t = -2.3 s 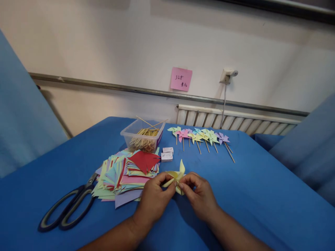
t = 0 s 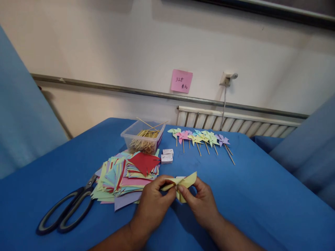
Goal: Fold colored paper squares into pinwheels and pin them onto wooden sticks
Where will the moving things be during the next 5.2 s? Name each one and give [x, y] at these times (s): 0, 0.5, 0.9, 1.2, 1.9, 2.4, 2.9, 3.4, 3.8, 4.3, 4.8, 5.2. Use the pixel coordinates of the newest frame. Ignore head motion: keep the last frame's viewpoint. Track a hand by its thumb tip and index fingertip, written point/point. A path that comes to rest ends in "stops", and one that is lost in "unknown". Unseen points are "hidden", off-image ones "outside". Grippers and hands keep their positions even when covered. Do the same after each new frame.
left hand: [176, 187]/[178, 184] [176, 190]/[178, 188] [174, 191]/[179, 190] [174, 190]/[178, 189] [175, 193]/[178, 191] [177, 188]/[176, 190] [176, 190]/[177, 190] [178, 186]/[176, 189] [177, 187]/[178, 188] [178, 188]/[179, 184] [180, 187]/[178, 188] [178, 183]/[174, 189]
right hand: [179, 187]/[177, 181] [180, 190]/[178, 182] [181, 189]/[181, 183] [181, 190]/[181, 183] [182, 191]/[182, 187] [179, 188]/[176, 183] stops

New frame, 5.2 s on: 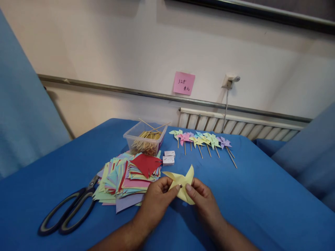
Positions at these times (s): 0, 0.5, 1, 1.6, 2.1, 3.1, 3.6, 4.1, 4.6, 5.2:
yellow paper pinwheel: [181, 185] [182, 184] [181, 176] [177, 175] [175, 176] [174, 189] [182, 194] [185, 196] [179, 188] [178, 171]
wooden stick: [160, 127] [160, 127] [160, 127] [160, 127] [160, 127] [160, 127] [160, 127] [154, 126] [188, 127] [193, 209]
left hand: [181, 185]/[177, 191] [181, 187]/[178, 192] [187, 196]/[186, 182] [181, 182]/[184, 182] [176, 178]/[178, 185] [177, 186]/[174, 196] [180, 193]/[178, 201] [181, 197]/[180, 199] [177, 185]/[177, 188] [179, 171]/[177, 173]
right hand: [187, 186]/[181, 184] [183, 188]/[179, 181] [190, 187]/[186, 184] [183, 198]/[176, 180] [180, 202]/[172, 192] [182, 193]/[180, 197] [173, 127]/[174, 126] [162, 119]/[164, 118] [214, 125]/[213, 129] [185, 177]/[183, 179]

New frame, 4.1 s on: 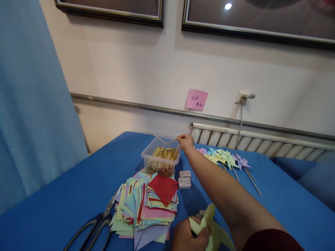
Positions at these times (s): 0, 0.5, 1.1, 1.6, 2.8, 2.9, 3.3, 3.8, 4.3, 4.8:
yellow paper pinwheel: [211, 229] [205, 219] [202, 197] [203, 203] [203, 205] stops
wooden stick: [171, 142] [220, 153] outside [226, 250] outside stops
left hand: [208, 230]/[205, 233] [204, 215]/[203, 218] [203, 197]/[200, 198] [207, 207]/[203, 206] [207, 208]/[201, 208] stops
right hand: [178, 134]/[179, 132] [249, 152]/[247, 155] [213, 207]/[209, 208] [213, 209]/[208, 216] [211, 214]/[208, 225] [211, 213]/[208, 225] [211, 216]/[209, 227] [210, 216]/[209, 227] [211, 216]/[208, 227] [213, 217]/[209, 228]

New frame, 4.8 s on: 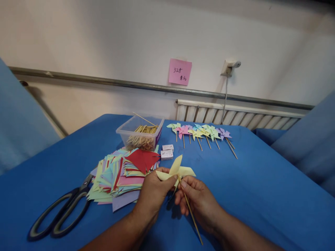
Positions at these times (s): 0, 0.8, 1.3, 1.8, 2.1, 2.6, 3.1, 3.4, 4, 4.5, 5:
yellow paper pinwheel: [176, 174] [177, 173] [177, 173] [175, 171] [171, 167] [184, 160] [176, 166] [178, 165] [175, 168] stops
wooden stick: [191, 211] [191, 209] [191, 209] [188, 207] [185, 197] [189, 194] [184, 198] [185, 198] [184, 200] stops
metal thumbtack: hidden hidden hidden hidden hidden [184, 159] [176, 166] [177, 165] [175, 168] stops
left hand: [180, 175]/[174, 175] [180, 175]/[175, 175] [180, 175]/[176, 174] [177, 174]/[174, 173] [173, 170]/[172, 168] [166, 165]/[164, 158] [169, 165]/[168, 161] [173, 170]/[170, 174] [173, 169]/[173, 169] [163, 161]/[164, 156] [164, 162]/[164, 153]
right hand: [181, 180]/[179, 190] [180, 177]/[179, 187] [181, 176]/[180, 188] [179, 180]/[180, 188] [176, 184]/[180, 188] [183, 178]/[184, 182] [177, 182]/[178, 188] [179, 180]/[177, 186] [178, 182]/[176, 189] stops

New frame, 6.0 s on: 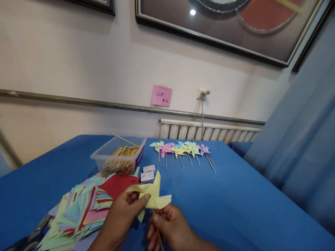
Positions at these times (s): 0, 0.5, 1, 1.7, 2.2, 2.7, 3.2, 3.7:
yellow paper pinwheel: [150, 195] [142, 190] [133, 183] [134, 175] [157, 150] stops
wooden stick: [158, 231] [153, 219] [143, 211] [146, 196] [161, 164] stops
metal thumbtack: hidden hidden hidden [134, 176] [157, 150] stops
left hand: [152, 193]/[150, 188] [146, 189]/[142, 185] [133, 182]/[131, 184] [131, 181]/[127, 175] [148, 196]/[146, 194] [150, 199]/[150, 199] [151, 201]/[151, 200] [152, 204]/[152, 202]
right hand: [153, 214]/[150, 220] [151, 218]/[153, 221] [146, 237]/[152, 238] [157, 218]/[161, 228] [164, 170]/[165, 178] [163, 168]/[163, 174] [161, 170]/[163, 174] [159, 173]/[162, 175]

